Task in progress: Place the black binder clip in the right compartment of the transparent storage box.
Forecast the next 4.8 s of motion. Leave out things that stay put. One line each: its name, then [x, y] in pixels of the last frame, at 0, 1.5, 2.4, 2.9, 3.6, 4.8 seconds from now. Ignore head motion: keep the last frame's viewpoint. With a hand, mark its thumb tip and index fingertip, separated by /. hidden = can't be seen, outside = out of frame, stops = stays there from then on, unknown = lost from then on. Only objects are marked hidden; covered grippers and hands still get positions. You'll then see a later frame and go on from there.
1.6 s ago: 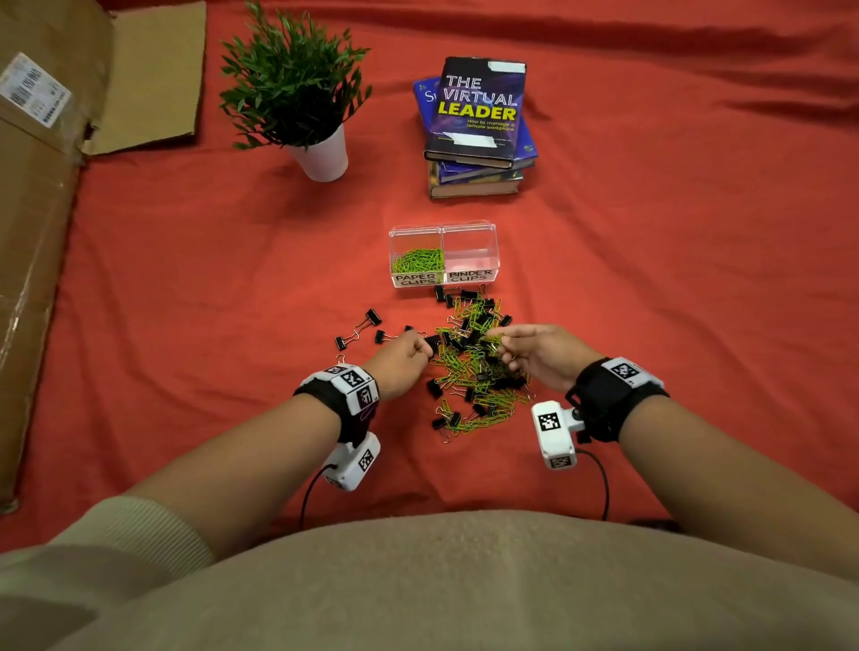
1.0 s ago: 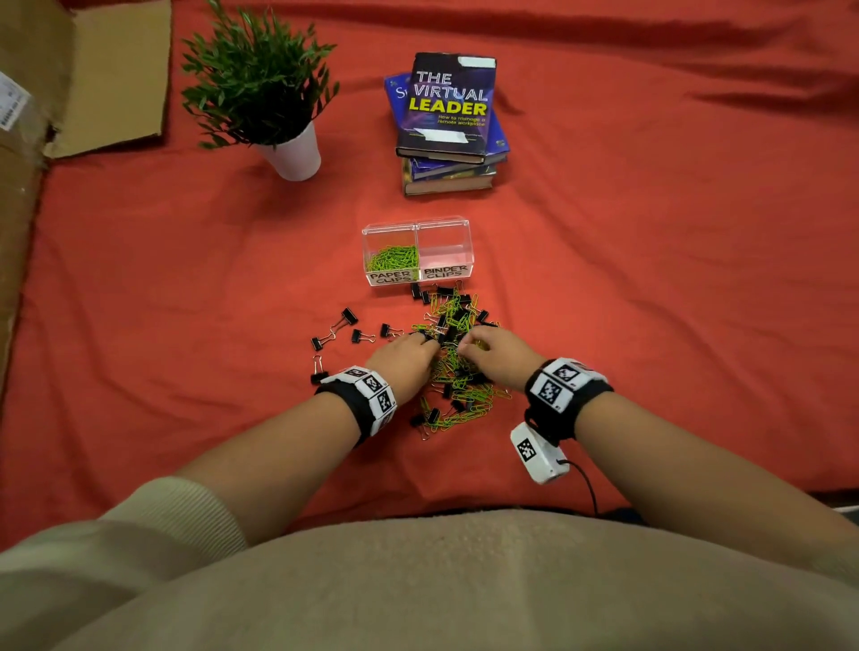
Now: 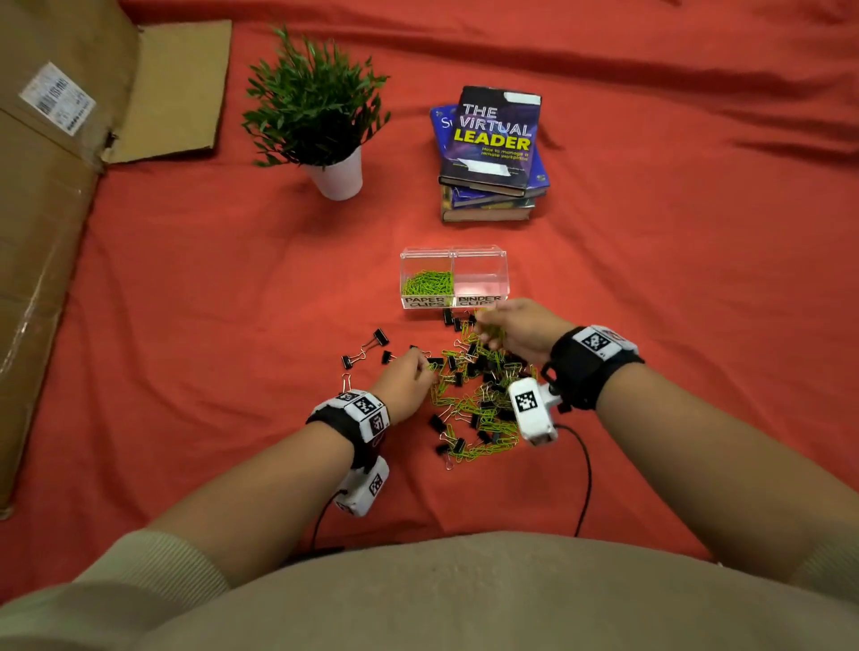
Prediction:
bunch of green paper clips: [491, 332] hidden hidden hidden hidden [514, 342]
left hand: [429, 369]/[427, 374] [431, 369]/[436, 353] [429, 382]/[431, 376] [450, 383]/[437, 367] [443, 384]/[435, 370] [450, 359]/[446, 355]
right hand: [479, 317]/[476, 323] [476, 393]/[470, 375] [472, 358]/[460, 354] [473, 355]/[475, 360] [489, 349]/[494, 338] [520, 339]/[514, 341]

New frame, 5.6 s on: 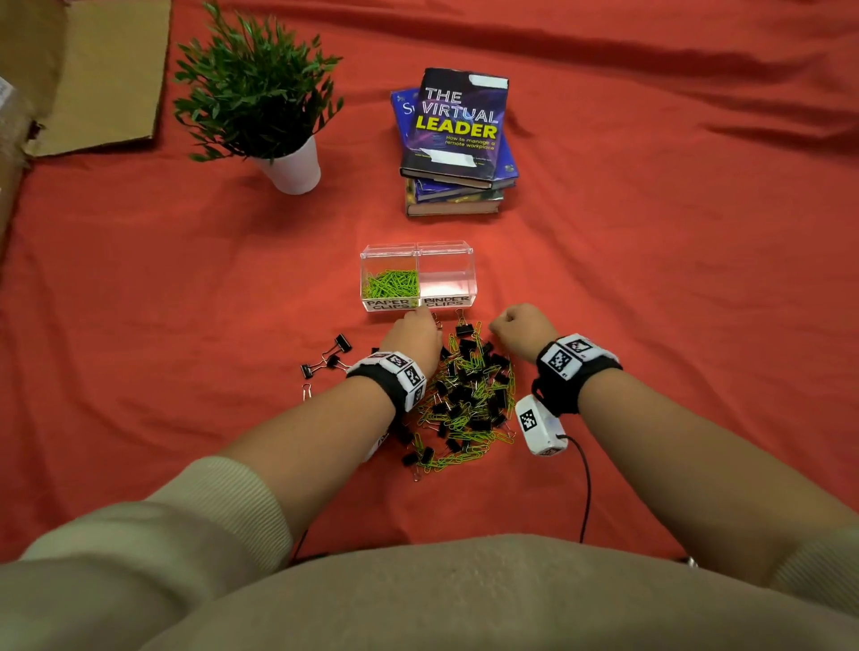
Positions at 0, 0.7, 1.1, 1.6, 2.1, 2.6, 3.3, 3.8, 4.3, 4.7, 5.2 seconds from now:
left hand: [436, 330]/[425, 323] [432, 340]/[425, 332] [431, 329]/[433, 338] [449, 337]/[436, 335] [445, 348]/[433, 347] [423, 330]/[431, 336] [426, 358]/[424, 350] [443, 351]/[432, 342] [449, 357]/[439, 352] [436, 351]/[434, 361] [391, 272]/[394, 268]
right hand: [494, 326]/[494, 339] [467, 342]/[482, 353] [503, 322]/[491, 322] [482, 335]/[476, 337] [477, 341]/[489, 346] [474, 317]/[475, 331] [484, 333]/[477, 324] [471, 334]/[477, 330] [488, 337]/[478, 352] [468, 364]/[480, 372] [458, 325]/[457, 332]

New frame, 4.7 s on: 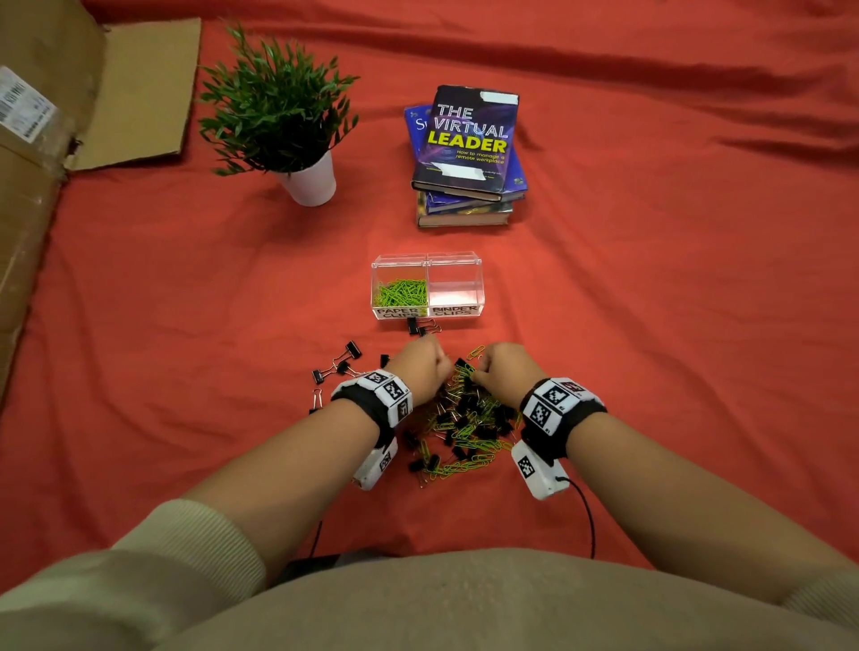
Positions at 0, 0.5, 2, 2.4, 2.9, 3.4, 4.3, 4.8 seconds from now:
left hand: [444, 360]/[441, 369] [401, 281]/[404, 278] [415, 366]/[417, 359] [417, 368]/[424, 361] [414, 357]/[419, 353] [431, 391]/[425, 382] [428, 387]/[422, 384] [411, 355]/[432, 363]
right hand: [476, 373]/[487, 380] [465, 334]/[464, 341] [478, 359]/[480, 352] [487, 353]/[484, 353] [480, 361]/[480, 355] [489, 344]/[478, 348] [480, 356]/[485, 370] [488, 343]/[472, 332]

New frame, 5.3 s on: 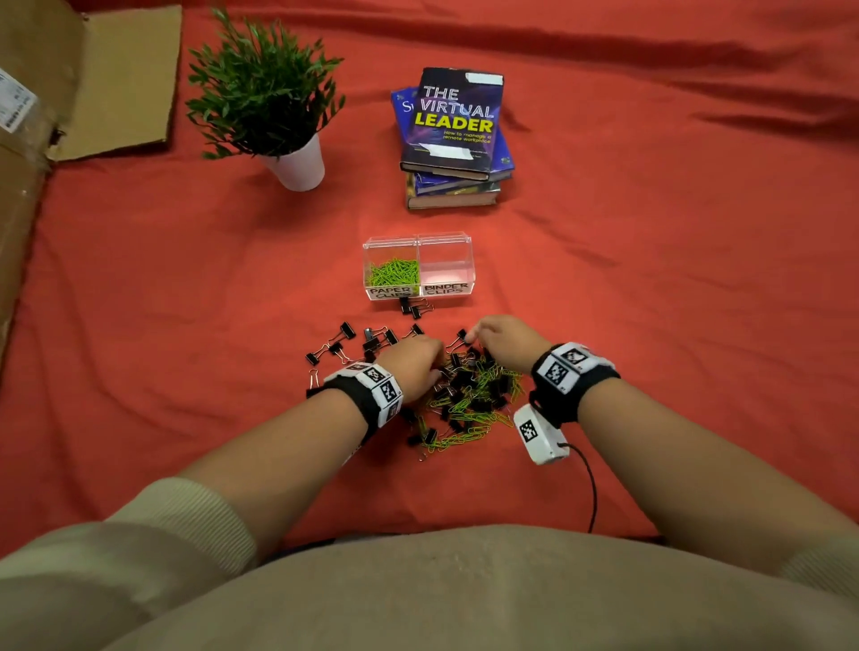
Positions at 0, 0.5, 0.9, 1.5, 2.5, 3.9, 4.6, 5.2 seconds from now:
black binder clip: [462, 336] [462, 340] [480, 303] stops
black binder clip: hidden [428, 334] [401, 321] stops
left hand: [439, 370]/[440, 358] [409, 330]/[408, 334] [444, 355]/[441, 342] [432, 343]/[423, 337] [395, 348]/[409, 344] [406, 384]/[414, 367] [363, 331]/[372, 342] [395, 268]/[410, 261]
right hand: [479, 331]/[467, 344] [464, 342]/[466, 338] [468, 342]/[460, 341] [455, 348]/[456, 336] [449, 333]/[458, 348] [440, 365]/[447, 366] [391, 271]/[383, 274] [430, 371]/[425, 371]

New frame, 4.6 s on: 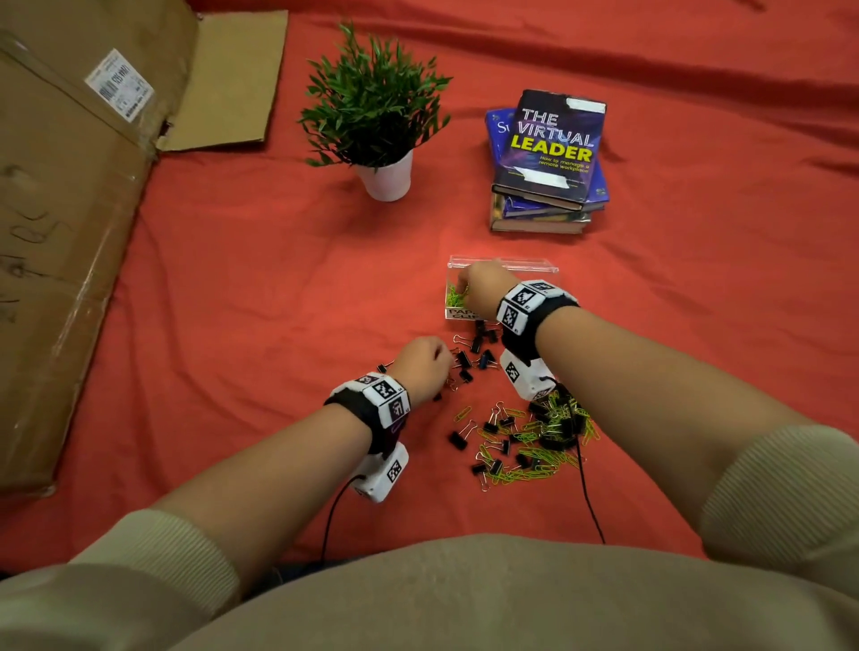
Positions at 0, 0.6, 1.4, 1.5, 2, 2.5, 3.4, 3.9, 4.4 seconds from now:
left hand: [441, 351]/[447, 363] [480, 292]/[495, 285] [464, 408]/[458, 394] [465, 408]/[460, 395] [497, 409]/[488, 406] [500, 409]/[502, 401] [491, 424]/[491, 415] [481, 385]/[492, 389] [489, 430]/[493, 427]
right hand: [473, 293]/[463, 294] [505, 401]/[498, 399] [514, 402]/[536, 404] [515, 404]/[530, 398] [519, 403]/[510, 393] [612, 381]/[607, 396] [580, 397]/[577, 400] [564, 400]/[563, 402] [539, 439]/[524, 420]

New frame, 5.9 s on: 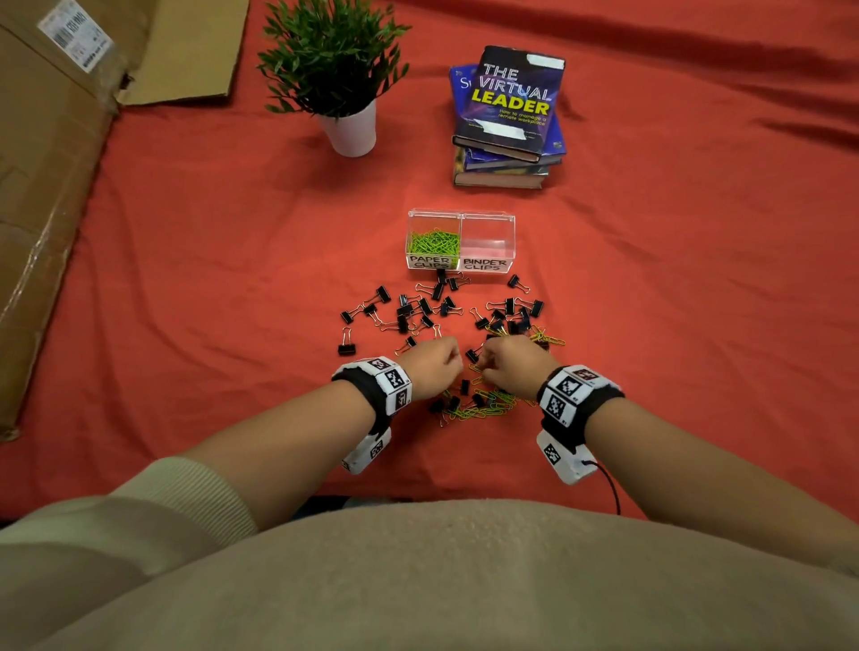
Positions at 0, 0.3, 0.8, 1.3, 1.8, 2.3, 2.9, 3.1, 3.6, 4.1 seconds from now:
bunch of green paper clips: hidden hidden [499, 345] [498, 352] [496, 359] [499, 361] [502, 364] [504, 365] [517, 372] hidden
left hand: [459, 360]/[457, 364] [467, 375]/[460, 359] [447, 391]/[453, 386] [440, 394]/[450, 387] [433, 392]/[443, 385] [439, 390]/[436, 376] [441, 360]/[449, 374] [460, 390]/[457, 380] [443, 386]/[443, 377] [458, 378]/[452, 375]
right hand: [486, 369]/[484, 365] [485, 375]/[487, 368] [499, 349]/[487, 342] [476, 386]/[487, 383] [493, 345]/[493, 355] [470, 407]/[472, 404] [478, 406]/[490, 410] [490, 387]/[493, 384] [516, 364]/[499, 363] [493, 368]/[509, 372]

